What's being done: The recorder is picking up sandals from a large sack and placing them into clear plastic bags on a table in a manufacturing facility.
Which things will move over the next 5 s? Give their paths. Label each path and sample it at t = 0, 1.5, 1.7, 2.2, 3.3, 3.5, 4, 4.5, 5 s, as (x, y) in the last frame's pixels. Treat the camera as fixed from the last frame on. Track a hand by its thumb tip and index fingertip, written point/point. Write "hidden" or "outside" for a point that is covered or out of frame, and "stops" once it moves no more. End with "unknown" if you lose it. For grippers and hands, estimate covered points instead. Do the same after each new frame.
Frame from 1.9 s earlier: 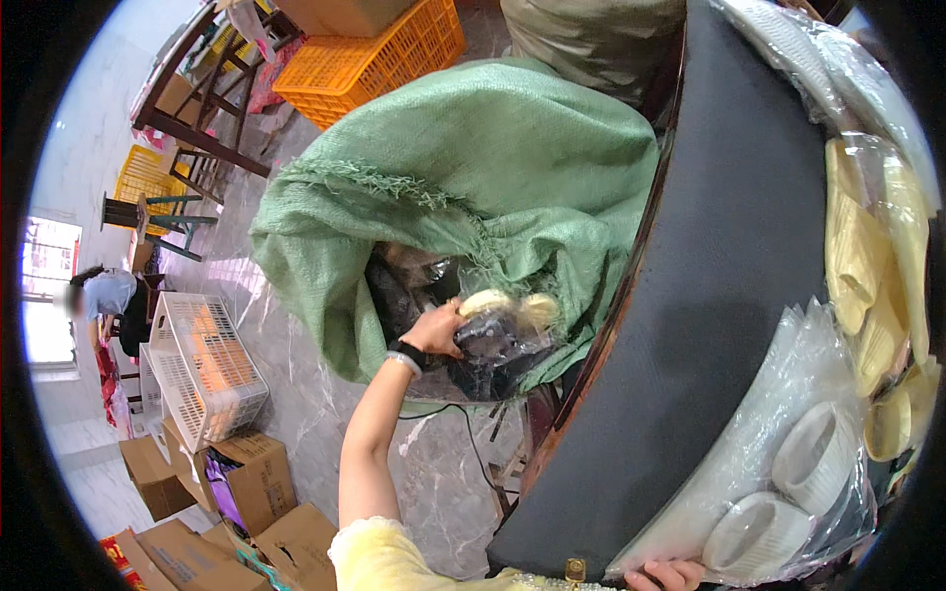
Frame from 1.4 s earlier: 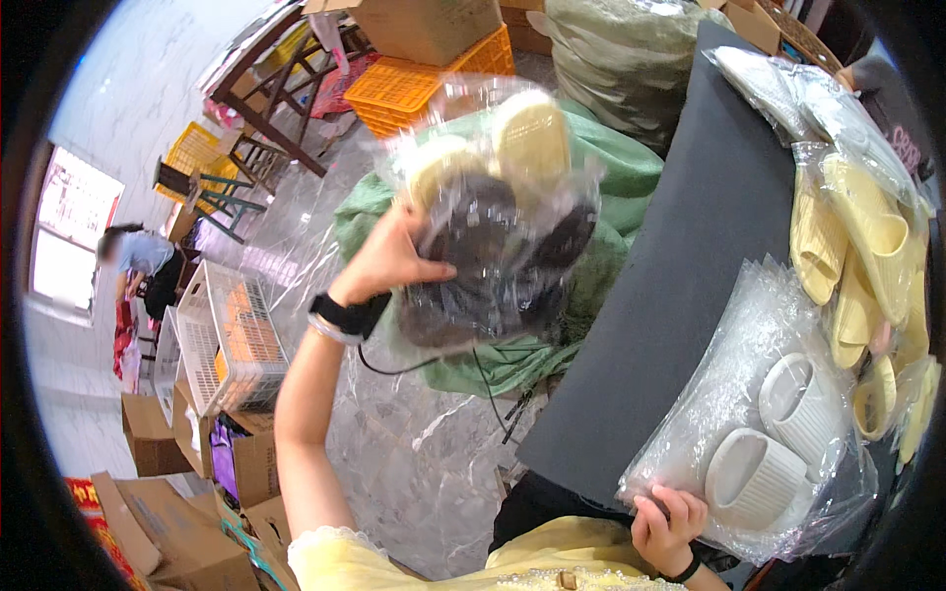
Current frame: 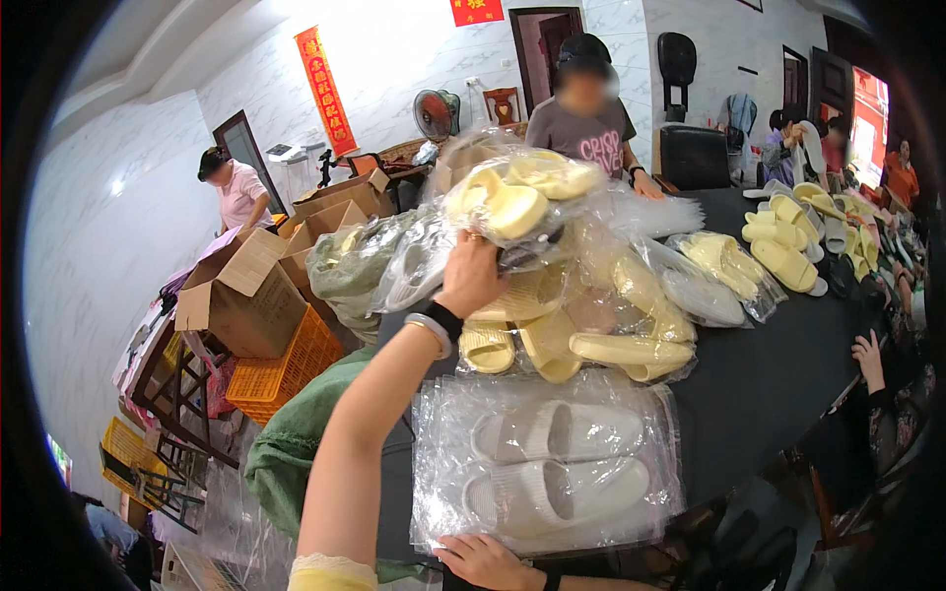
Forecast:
pair of light gray sandals: (557, 464) (557, 464) (557, 464) (557, 464) (557, 464) (557, 464) (544, 463) (623, 439) (748, 416)
yellow sandals in clear bag: (517, 189) (445, 226) stops
left hand: (503, 276)/(497, 238) (440, 460)/(443, 423) (463, 544)/(454, 513) (474, 535)/(460, 507) (484, 525)/(454, 496) (483, 525)/(449, 497) (491, 526)/(451, 497) (512, 528)/(467, 496) (519, 533)/(470, 493)
right hand: (449, 564)/(446, 552) (724, 468)/(721, 457) (697, 423)/(694, 414) (636, 435)/(625, 386) (693, 446)/(676, 442) (631, 437)/(617, 425) (578, 477)/(562, 446) (641, 442)/(626, 425) (753, 428)/(757, 410)

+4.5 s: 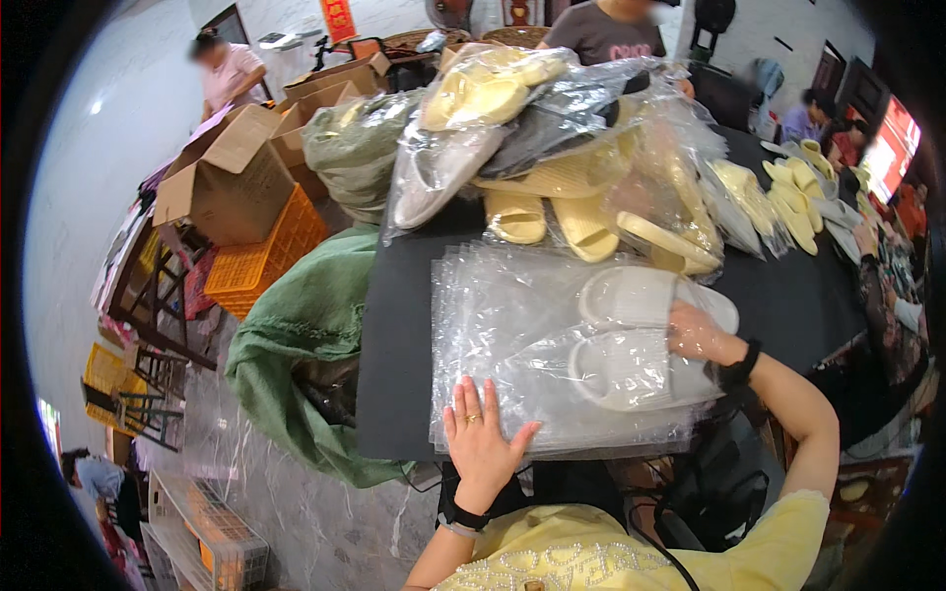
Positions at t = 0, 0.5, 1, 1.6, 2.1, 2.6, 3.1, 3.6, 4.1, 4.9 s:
pair of light gray sandals: (650, 337) (789, 330) (604, 357) (606, 356) (605, 358) (599, 356) (598, 362) (505, 362) (560, 359) (758, 329)
left hand: (536, 424)/(489, 384) (542, 430)/(493, 382) (534, 436)/(490, 391) (475, 239)/(463, 257) (456, 272)/(446, 284) (456, 420)/(446, 439) (516, 434)/(516, 407) (523, 456)/(514, 424) (519, 444)/(508, 416) (516, 442)/(507, 408)
right hand: (664, 344)/(651, 324) (787, 344)/(791, 329) (611, 357)/(621, 351) (609, 356)/(623, 357) (606, 361)/(621, 362) (611, 353)/(619, 347) (624, 356)/(630, 351) (522, 359)/(513, 348) (569, 362)/(579, 352) (764, 327)/(763, 321)

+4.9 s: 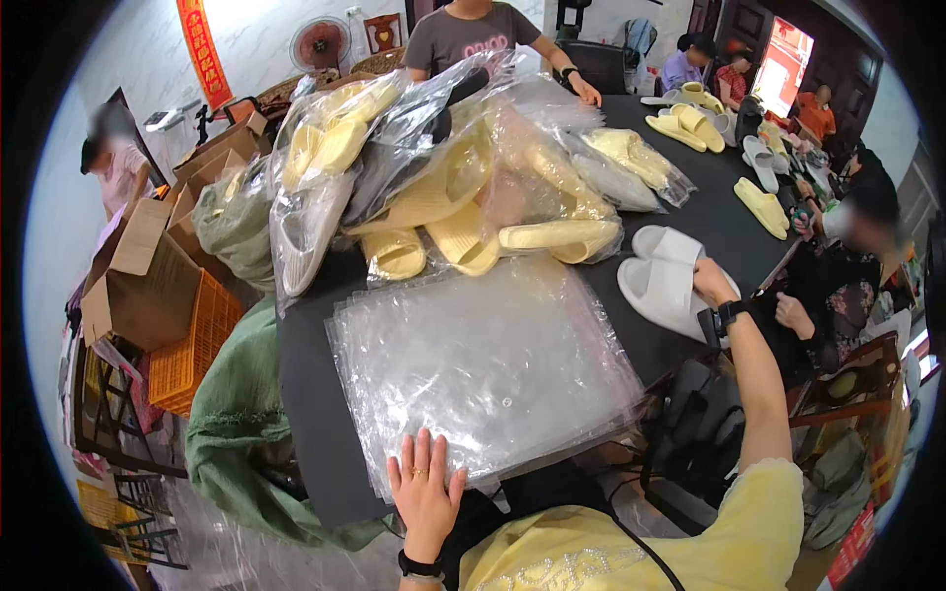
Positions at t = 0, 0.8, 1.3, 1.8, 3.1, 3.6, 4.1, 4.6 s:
pair of yellow sandals: (559, 211) (573, 191) (556, 194) (441, 346) (452, 354) (456, 360) (456, 365) (453, 369)
left hand: (461, 472)/(440, 442) (466, 470)/(441, 440) (464, 466)/(442, 436) (461, 469)/(424, 440) (370, 448)/(358, 448) (378, 453)/(373, 467) (387, 469)/(383, 478) (416, 444)/(371, 420)
right hand: (682, 275)/(679, 270) (606, 222)/(609, 201) (609, 212)/(585, 203) (573, 409)/(555, 404) (580, 272)/(557, 308) (552, 248)/(537, 253) (483, 376)/(468, 353) (460, 375)/(454, 357)

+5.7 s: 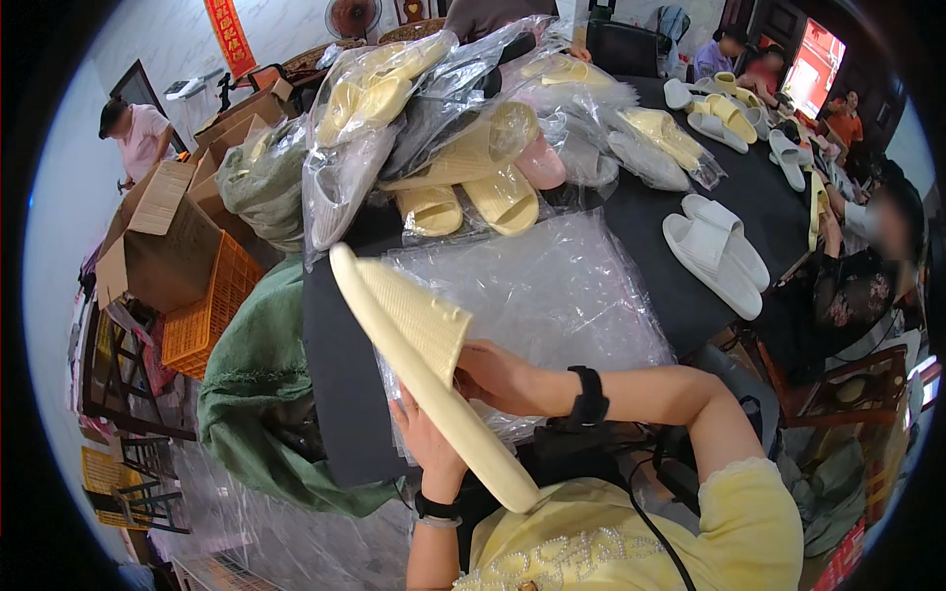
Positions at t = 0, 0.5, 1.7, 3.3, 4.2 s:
pair of yellow sandals: (421, 362) (636, 297) (556, 317) (562, 320) (477, 398)
left hand: (460, 403)/(432, 371) (453, 398)/(427, 367) (371, 267)/(375, 283) (396, 443)/(382, 440) (491, 447)/(475, 415)
right hand: (435, 349)/(425, 372) (636, 293)/(621, 291) (550, 311)/(574, 316) (557, 306)/(582, 315) (510, 383)/(502, 374)

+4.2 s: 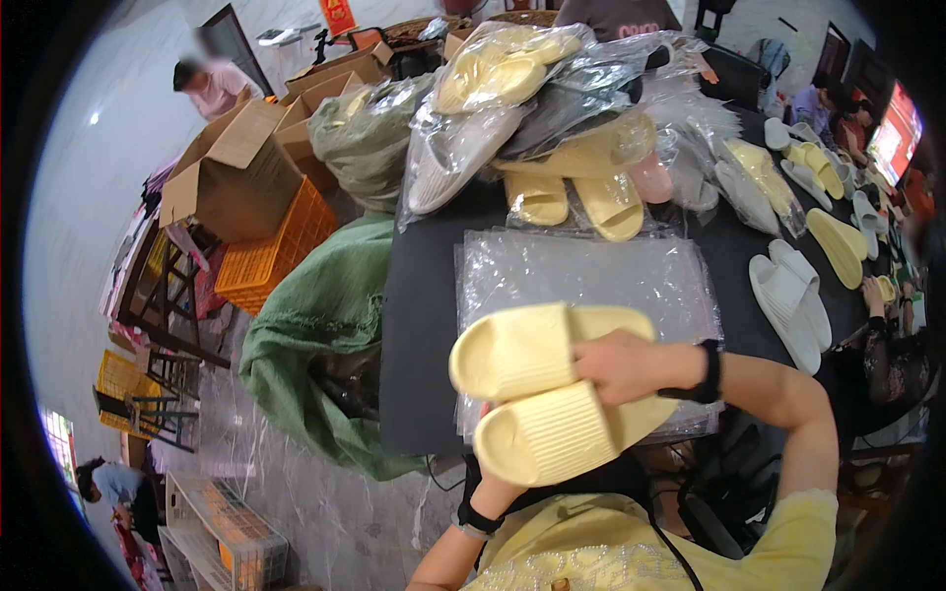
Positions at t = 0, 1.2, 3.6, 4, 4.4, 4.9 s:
pair of yellow sandals: (554, 393) (730, 307) (765, 292) stops
yellow sandals in clear bag: (500, 69) (500, 69) (370, 73) (489, 241) (630, 384) (553, 378)
left hand: (547, 444)/(540, 410) (541, 429)/(518, 390) (413, 87)/(399, 63) (403, 215)/(358, 165) (603, 482)/(643, 465) (484, 428)/(450, 389)
right hand: (587, 386)/(580, 375) (739, 302)/(743, 297) (619, 349)/(603, 354) (630, 350)/(611, 350) (635, 343)/(608, 351) (682, 355)/(665, 340)

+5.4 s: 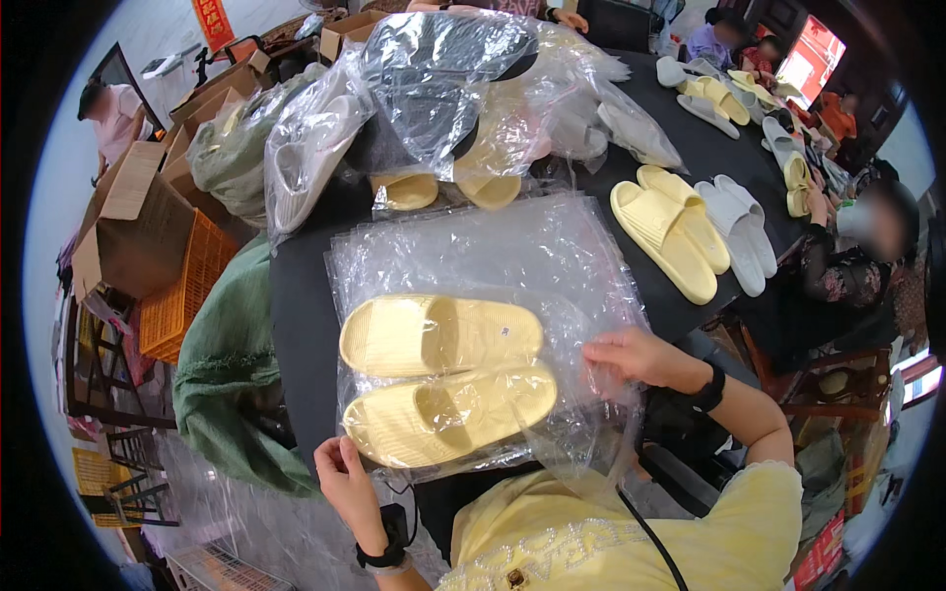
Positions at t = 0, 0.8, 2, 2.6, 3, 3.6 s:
yellow sandals in clear bag: (446, 375) (464, 316) (457, 309) stops
left hand: (343, 439)/(344, 446) (376, 418)/(359, 407) (382, 432)/(371, 422) (405, 410)/(387, 397) (390, 415)/(373, 404) (408, 418)/(387, 393)
right hand: (589, 345)/(595, 371) (633, 272)/(609, 280) (587, 302)/(572, 323) (612, 290)/(613, 302) (613, 333)/(598, 296) (642, 310)/(617, 256)

